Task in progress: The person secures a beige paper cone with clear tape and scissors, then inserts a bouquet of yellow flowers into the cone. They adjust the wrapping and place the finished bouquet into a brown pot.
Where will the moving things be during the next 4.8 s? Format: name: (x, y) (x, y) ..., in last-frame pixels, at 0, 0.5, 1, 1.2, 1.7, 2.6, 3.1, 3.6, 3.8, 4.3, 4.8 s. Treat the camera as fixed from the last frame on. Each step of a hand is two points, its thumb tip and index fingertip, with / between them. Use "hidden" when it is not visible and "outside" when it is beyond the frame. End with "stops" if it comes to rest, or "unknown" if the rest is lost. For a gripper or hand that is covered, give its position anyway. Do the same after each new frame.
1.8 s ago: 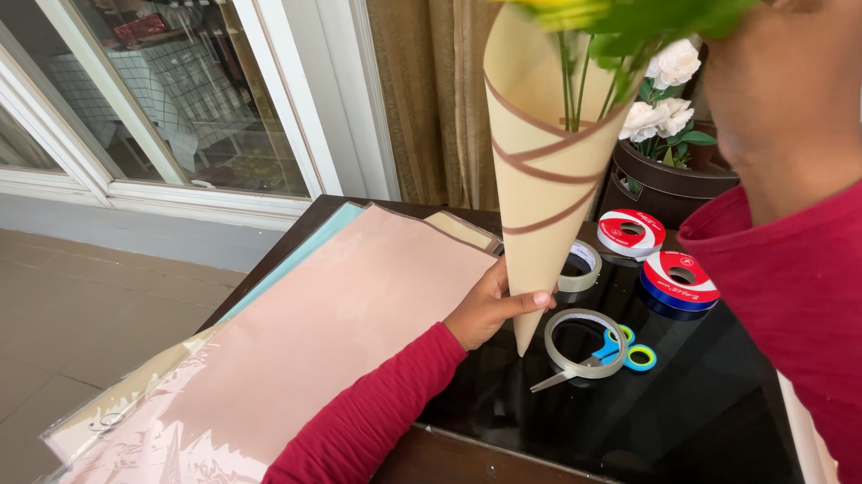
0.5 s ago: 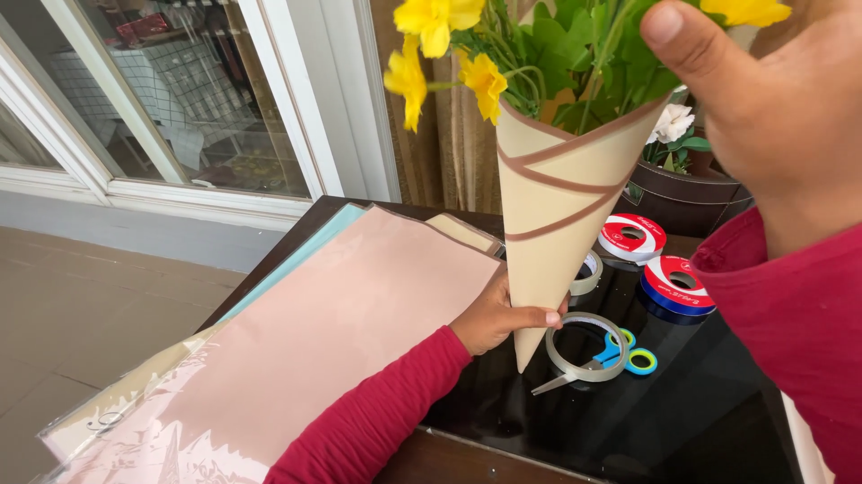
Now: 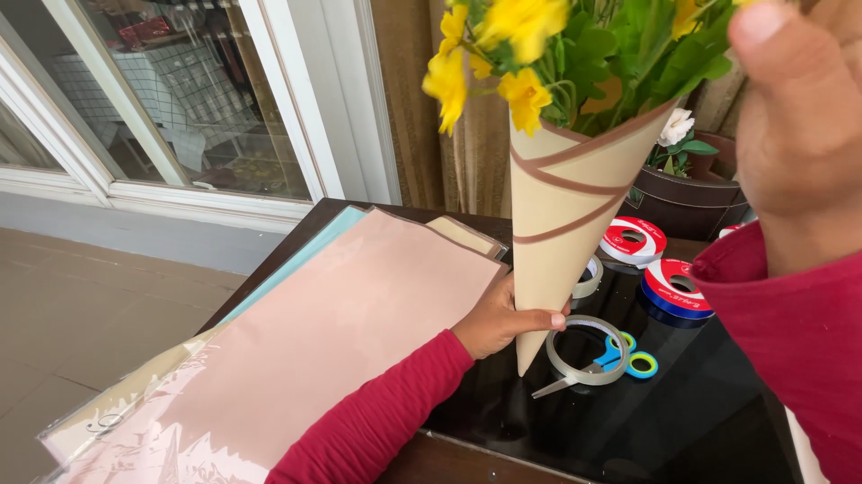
beige paper cone with brown trim: (563, 215) (554, 208) (538, 216) (542, 218) (551, 198) (551, 192) (559, 209) (651, 160) (669, 136) (748, 136) (778, 110)
bouquet of yellow flowers: (579, 47) (569, 46) (544, 58) (560, 63) (547, 64) (526, 94) (523, 78) (640, 75) (687, 73) (805, 70) hidden
left hand: (566, 322)/(569, 298) (566, 311)/(563, 286) (565, 310)/(561, 282) (568, 315)/(565, 291) (565, 314)/(568, 277) (560, 283)/(572, 299) (584, 292)/(587, 292) (673, 257)/(639, 221) (711, 207)/(663, 162) (762, 192)/(726, 154) (796, 133)/(755, 92)
right hand: (737, 11)/(769, 23) (677, 30)/outside (567, 167)/(568, 119) (551, 223)/(545, 178) (538, 302)/(528, 258) (536, 403)/(522, 384) (561, 372)/(568, 341) (599, 306)/(633, 269) (629, 280)/(662, 239) (680, 221)/(713, 196) (744, 169)/(781, 137)

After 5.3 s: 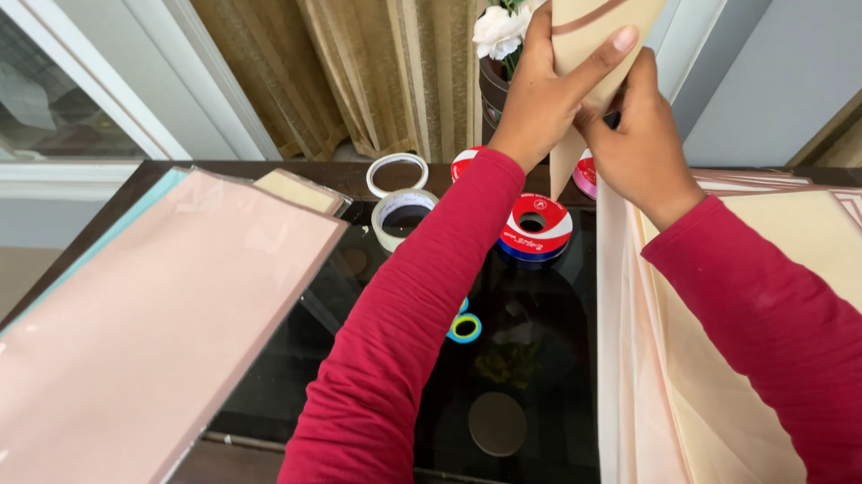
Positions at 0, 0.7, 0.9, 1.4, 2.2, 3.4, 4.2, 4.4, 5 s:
beige paper cone with brown trim: (595, 30) (553, 104) (503, 121) (504, 142) (501, 147) (498, 156) (505, 149) (501, 158) (509, 152)
left hand: (623, 38)/outside (597, 88)/(556, 60) (540, 131)/(503, 83) (533, 152)/(502, 100) (527, 159)/(486, 99) (550, 198)/(472, 96) (547, 209)/(472, 97) (546, 208)/(479, 104) (559, 211)/(478, 100)
right hand: (577, 104)/(604, 72) (530, 151)/(557, 84) (489, 188)/(509, 121) (487, 206)/(508, 137) (481, 230)/(515, 157) (461, 248)/(508, 157) (473, 250)/(499, 171) stops

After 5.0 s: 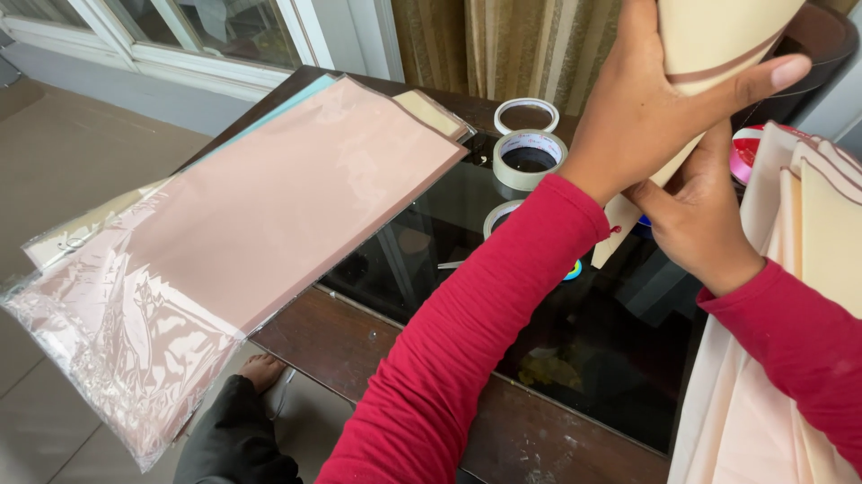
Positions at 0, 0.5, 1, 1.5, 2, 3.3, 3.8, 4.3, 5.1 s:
beige paper cone with brown trim: (714, 43) (709, 42) (702, 38) (724, 13) outside outside outside outside outside
left hand: (786, 72)/outside (791, 71)/outside (773, 39)/outside outside outside outside outside outside outside
right hand: (621, 163)/(680, 83) (619, 185)/(665, 94) (635, 217)/(620, 165) (633, 230)/(593, 189) (653, 237)/(607, 214) (621, 223)/(600, 207) (655, 209)/(601, 192) (661, 201)/(725, 65) (752, 137)/outside

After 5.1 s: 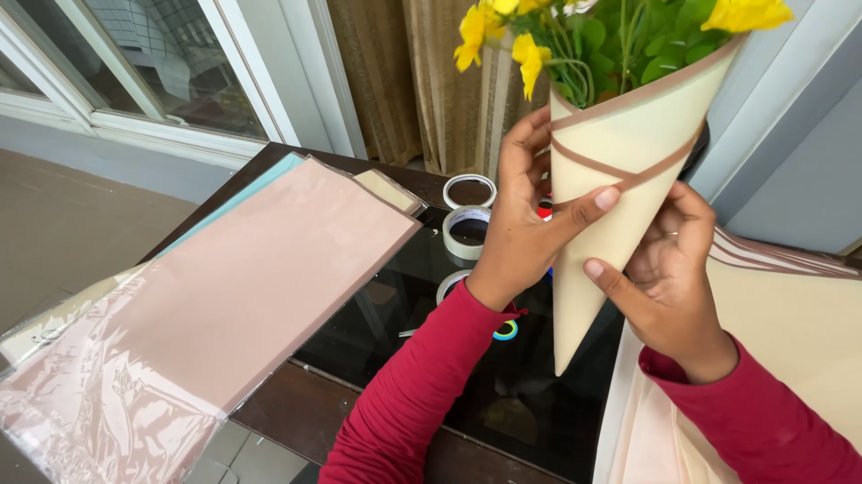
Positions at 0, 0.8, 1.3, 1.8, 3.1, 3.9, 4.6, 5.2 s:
beige paper cone with brown trim: (616, 195) (619, 203) (614, 199) (608, 202) (580, 182) (601, 193) (719, 148) (653, 191)
bouquet of yellow flowers: (613, 40) (650, 43) (659, 34) (661, 26) (603, 129) (676, 68) (729, 23) (727, 102)
left hand: (609, 199)/(552, 108) (605, 191)/(546, 111) (603, 186)/(570, 131) (608, 188)/(581, 123) (587, 212)/(530, 101) (575, 196)/(568, 118) (711, 78)/(733, 26) (693, 113)/(715, 124)
right hand: (595, 266)/(656, 185) (581, 261)/(652, 173) (593, 250)/(658, 169) (591, 261)/(653, 170) (543, 254)/(560, 172) (560, 277)/(638, 247) (623, 278)/(715, 274) (594, 268)/(627, 250)

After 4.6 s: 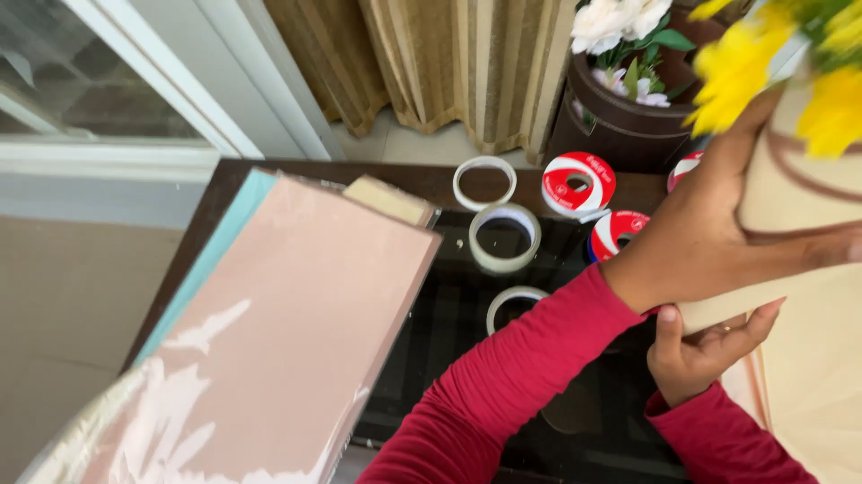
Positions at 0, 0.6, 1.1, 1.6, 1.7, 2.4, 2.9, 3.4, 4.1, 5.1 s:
beige paper cone with brown trim: (795, 215) (706, 239) (714, 184) (708, 95) (711, 54) outside (739, 14) (692, 100) (691, 75) (705, 34)
bouquet of yellow flowers: (795, 60) (771, 114) (771, 73) outside outside outside outside (735, 19) (702, 35) (686, 62)
left hand: (854, 251)/(834, 115) (783, 213)/(795, 199) (737, 194)/(751, 174) (675, 106)/(686, 36) (666, 61)/outside outside (705, 17)/outside (665, 90)/(677, 64) (633, 79)/outside (658, 100)/(667, 89)
right hand: (675, 312)/(776, 306) (642, 304)/(669, 273) (682, 291)/(739, 257) (702, 92)/(717, 41) (714, 58)/(720, 17) outside (763, 4)/outside (712, 70)/(721, 63) (704, 69)/(773, 7) (676, 91)/(675, 78)

